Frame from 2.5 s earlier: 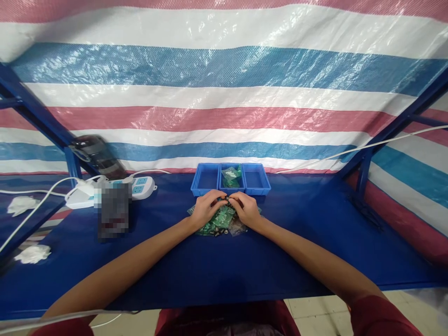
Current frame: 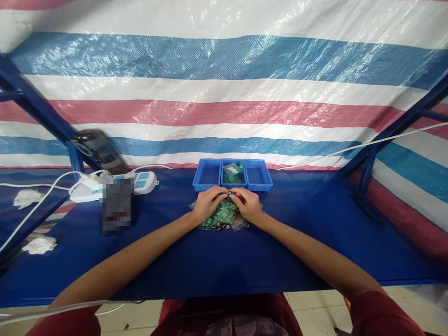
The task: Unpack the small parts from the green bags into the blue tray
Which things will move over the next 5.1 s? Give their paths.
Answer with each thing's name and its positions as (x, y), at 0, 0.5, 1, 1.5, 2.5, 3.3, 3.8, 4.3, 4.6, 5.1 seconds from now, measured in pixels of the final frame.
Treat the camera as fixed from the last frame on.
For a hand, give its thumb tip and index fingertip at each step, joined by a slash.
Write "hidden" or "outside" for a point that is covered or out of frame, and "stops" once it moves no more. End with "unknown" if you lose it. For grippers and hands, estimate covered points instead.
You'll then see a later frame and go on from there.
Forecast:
small black part: (230, 192) (229, 193) (228, 193) (223, 182) hidden (211, 180) stops
small green plastic bag: (224, 212) (224, 212) (224, 212) (224, 212) (224, 212) (224, 212) (224, 211) (223, 196) (226, 191) (229, 189)
left hand: (227, 196)/(229, 192) (227, 197)/(229, 193) (226, 196)/(227, 192) (220, 186)/(221, 181) (213, 196)/(214, 196) (225, 199)/(221, 202) (225, 200)/(222, 201) (226, 187)/(223, 191) (226, 182)/(223, 186) (225, 194)/(221, 200)
right hand: (233, 195)/(229, 191) (234, 195)/(229, 190) (233, 196)/(229, 191) (233, 196)/(229, 193) (233, 196)/(228, 194) (233, 196)/(228, 195) (233, 196)/(228, 195) (235, 195)/(230, 191) (234, 194)/(235, 200) (238, 191)/(237, 197)

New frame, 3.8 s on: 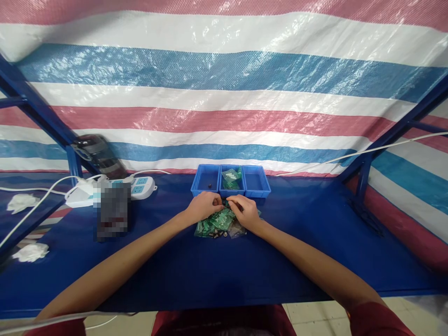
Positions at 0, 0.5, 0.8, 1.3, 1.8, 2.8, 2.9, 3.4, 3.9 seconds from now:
small green plastic bag: (222, 217) (221, 203) (224, 198) stops
left hand: (223, 206)/(220, 208) (224, 193)/(221, 197) (225, 189)/(222, 192) (223, 201)/(220, 207) (219, 200)/(217, 205) (221, 201)/(217, 207) (221, 200)/(216, 207) (221, 201)/(221, 203) (221, 202)/(218, 207)
right hand: (231, 202)/(226, 201) (233, 202)/(228, 197) (233, 201)/(233, 206) (236, 198)/(235, 204) (232, 201)/(236, 209) (233, 200)/(234, 206) (233, 201)/(234, 207) stops

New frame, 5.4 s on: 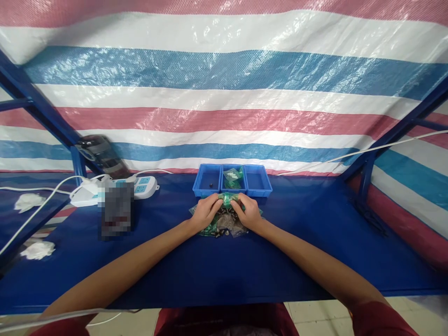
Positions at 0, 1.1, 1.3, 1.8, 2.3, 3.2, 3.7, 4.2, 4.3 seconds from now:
left hand: (221, 201)/(219, 207) (225, 204)/(221, 207) (225, 203)/(218, 208) (225, 204)/(219, 212) (224, 203)/(220, 212) (226, 207)/(222, 212) (226, 206)/(221, 212) (224, 205)/(226, 203) (224, 205)/(227, 202)

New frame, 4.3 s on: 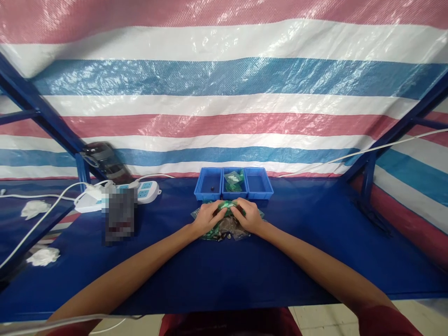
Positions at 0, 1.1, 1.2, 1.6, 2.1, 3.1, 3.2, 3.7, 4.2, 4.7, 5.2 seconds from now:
left hand: (226, 208)/(229, 205) (227, 208)/(227, 204) (227, 207)/(228, 203) (225, 206)/(226, 203) (225, 207)/(226, 204) (226, 206)/(222, 210) (226, 208)/(222, 210) (228, 208)/(223, 211) (228, 210)/(228, 207) (228, 210)/(224, 208) (226, 207)/(216, 214)

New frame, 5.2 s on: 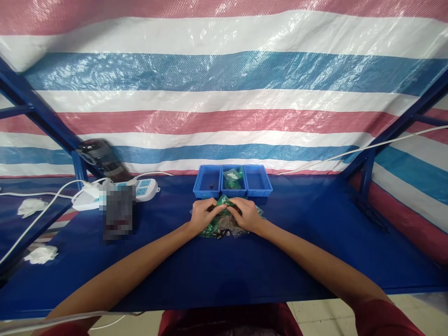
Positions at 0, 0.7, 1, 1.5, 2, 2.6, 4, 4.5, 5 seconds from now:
left hand: (225, 205)/(214, 212) (225, 206)/(220, 207) (224, 205)/(214, 214) (227, 206)/(224, 202) (222, 204)/(215, 214) (226, 207)/(224, 203) (226, 205)/(224, 205) (222, 204)/(224, 203) (224, 203)/(220, 208)
right hand: (230, 208)/(226, 203) (233, 207)/(227, 207) (232, 207)/(226, 206) (233, 204)/(230, 195) (232, 204)/(232, 207) (236, 200)/(236, 205) (234, 202)/(233, 205) (231, 206)/(233, 209) (234, 203)/(232, 204)

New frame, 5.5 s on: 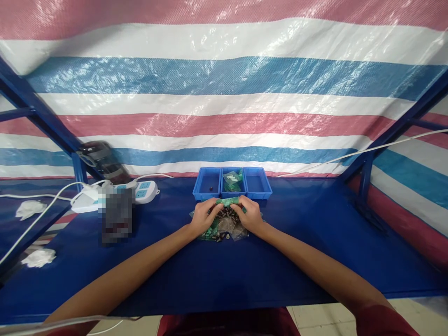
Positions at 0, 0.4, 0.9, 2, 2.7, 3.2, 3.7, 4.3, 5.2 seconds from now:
small green plastic bag: (227, 202) (227, 201) (227, 203) (228, 204) (227, 205) (228, 205) (227, 205) (233, 186) (233, 182)
left hand: (222, 205)/(222, 210) (222, 205)/(221, 211) (222, 205)/(222, 210) (224, 208)/(219, 215) (224, 207)/(218, 215) (224, 208)/(225, 208) (226, 210)/(226, 206) (220, 202)/(217, 191) (221, 202)/(222, 194)
right hand: (233, 204)/(239, 212) (234, 205)/(239, 213) (235, 206)/(240, 213) (234, 206)/(234, 210) (233, 206)/(239, 214) (233, 207)/(238, 215) (232, 208)/(234, 214) (240, 196)/(240, 203) (236, 202)/(233, 202)

